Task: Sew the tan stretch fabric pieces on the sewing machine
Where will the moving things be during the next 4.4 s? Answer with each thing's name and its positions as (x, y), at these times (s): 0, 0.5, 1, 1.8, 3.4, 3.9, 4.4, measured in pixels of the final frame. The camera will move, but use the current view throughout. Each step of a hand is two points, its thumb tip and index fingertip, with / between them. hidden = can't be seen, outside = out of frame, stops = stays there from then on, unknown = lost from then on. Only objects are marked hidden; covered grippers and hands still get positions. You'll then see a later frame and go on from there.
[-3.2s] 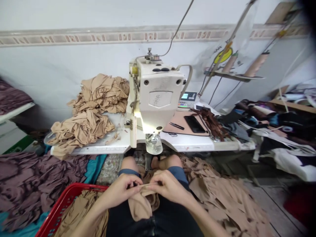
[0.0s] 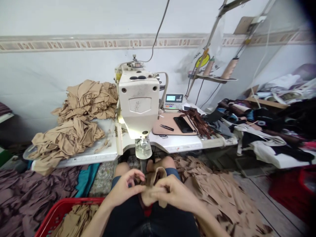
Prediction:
tan stretch fabric piece: (154, 188) (149, 198) (147, 187) (146, 172) hidden hidden hidden
tan stretch fabric piece: hidden hidden hidden hidden (97, 139) (145, 211) (144, 210)
left hand: (146, 190)/(146, 180) (147, 190)/(143, 194) (137, 176)/(142, 177) (137, 153)/(133, 157) (109, 141)/(105, 144) (147, 200)/(142, 205) (146, 201)/(141, 204)
right hand: (153, 195)/(168, 201) (154, 185)/(159, 193) (153, 174)/(155, 183) (154, 151)/(155, 156) unknown

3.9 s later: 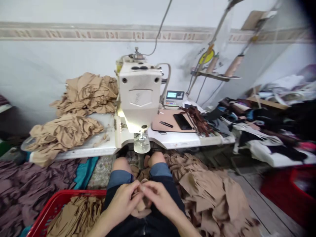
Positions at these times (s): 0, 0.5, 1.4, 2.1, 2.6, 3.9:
tan stretch fabric piece: (141, 203) (141, 202) (135, 192) (143, 187) (141, 175) (143, 163)
left hand: (144, 193)/(139, 197) (143, 194)/(138, 196) (141, 185)/(137, 189) (137, 176)/(141, 171) (133, 160)/(137, 166) (132, 141)/(130, 144)
right hand: (142, 188)/(141, 195) (142, 204)/(143, 200) (144, 192)/(148, 188) (149, 173)/(153, 182) (150, 157)/(153, 167) (157, 145)/(158, 150)

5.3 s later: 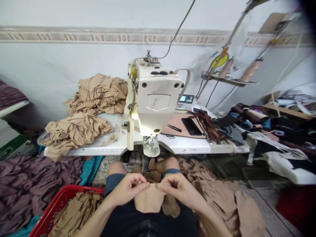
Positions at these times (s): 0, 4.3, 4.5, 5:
tan stretch fabric piece: hidden (148, 192) (151, 203) (141, 186)
left hand: (149, 185)/(146, 189) (138, 176)/(137, 177) (141, 182)/(140, 180) (142, 182)/(145, 178)
right hand: (158, 184)/(163, 192) (158, 185)/(156, 187) (143, 189)/(144, 193) (142, 191)/(143, 183)

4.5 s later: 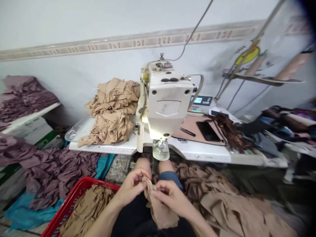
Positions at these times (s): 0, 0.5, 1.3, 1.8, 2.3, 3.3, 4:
tan stretch fabric piece: (159, 207) (150, 188) (167, 192) (159, 196) (156, 184) (160, 173) (164, 164)
left hand: (150, 184)/(149, 181) (151, 183)/(154, 180) (159, 185)/(157, 188) (157, 183)/(155, 184) (150, 169)/(155, 172) (153, 156)/(152, 164) (158, 143)/(151, 144)
right hand: (151, 191)/(152, 195) (150, 193)/(152, 185) (174, 180)/(177, 183) (163, 183)/(166, 189) (165, 172)/(166, 181) (170, 155)/(172, 163) (173, 145)/(174, 153)

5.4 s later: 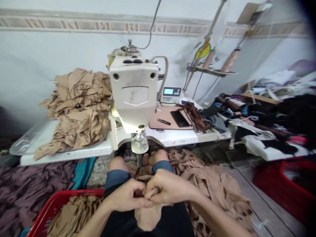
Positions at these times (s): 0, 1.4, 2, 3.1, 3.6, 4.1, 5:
tan stretch fabric piece: (148, 212) (143, 164) (140, 163) (143, 160) (189, 175) (200, 181) hidden
tan stretch fabric piece: hidden hidden hidden (115, 172) (126, 182) (137, 191) (140, 176)
left hand: (148, 201)/(145, 200) (132, 144)/(128, 147) (122, 144)/(124, 144) (110, 166)/(106, 169) unknown
right hand: (146, 198)/(159, 198) (150, 143)/(151, 148) (156, 157)/(161, 167) (154, 163)/(158, 166) (187, 169)/(189, 166) (201, 166)/(203, 163) (161, 185)/(161, 178)

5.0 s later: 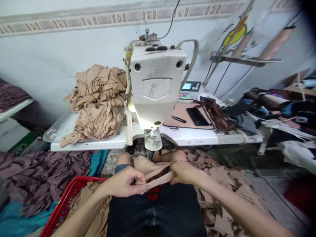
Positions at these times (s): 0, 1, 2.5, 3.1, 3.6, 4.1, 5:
tan stretch fabric piece: (152, 172) (152, 180) (151, 157) (140, 157) (159, 183) (159, 210) (155, 177)
left hand: (147, 187)/(143, 191) (145, 168)/(152, 167) (147, 134)/(143, 135) (130, 142)/(128, 148) (149, 177)/(149, 170) (162, 233)/(157, 216) (142, 164)/(148, 165)
right hand: (173, 184)/(173, 178) (159, 167)/(162, 176) (165, 136)/(171, 147) (145, 161)/(140, 162) (157, 187)/(177, 187) (162, 208)/(175, 212) (163, 164)/(165, 171)

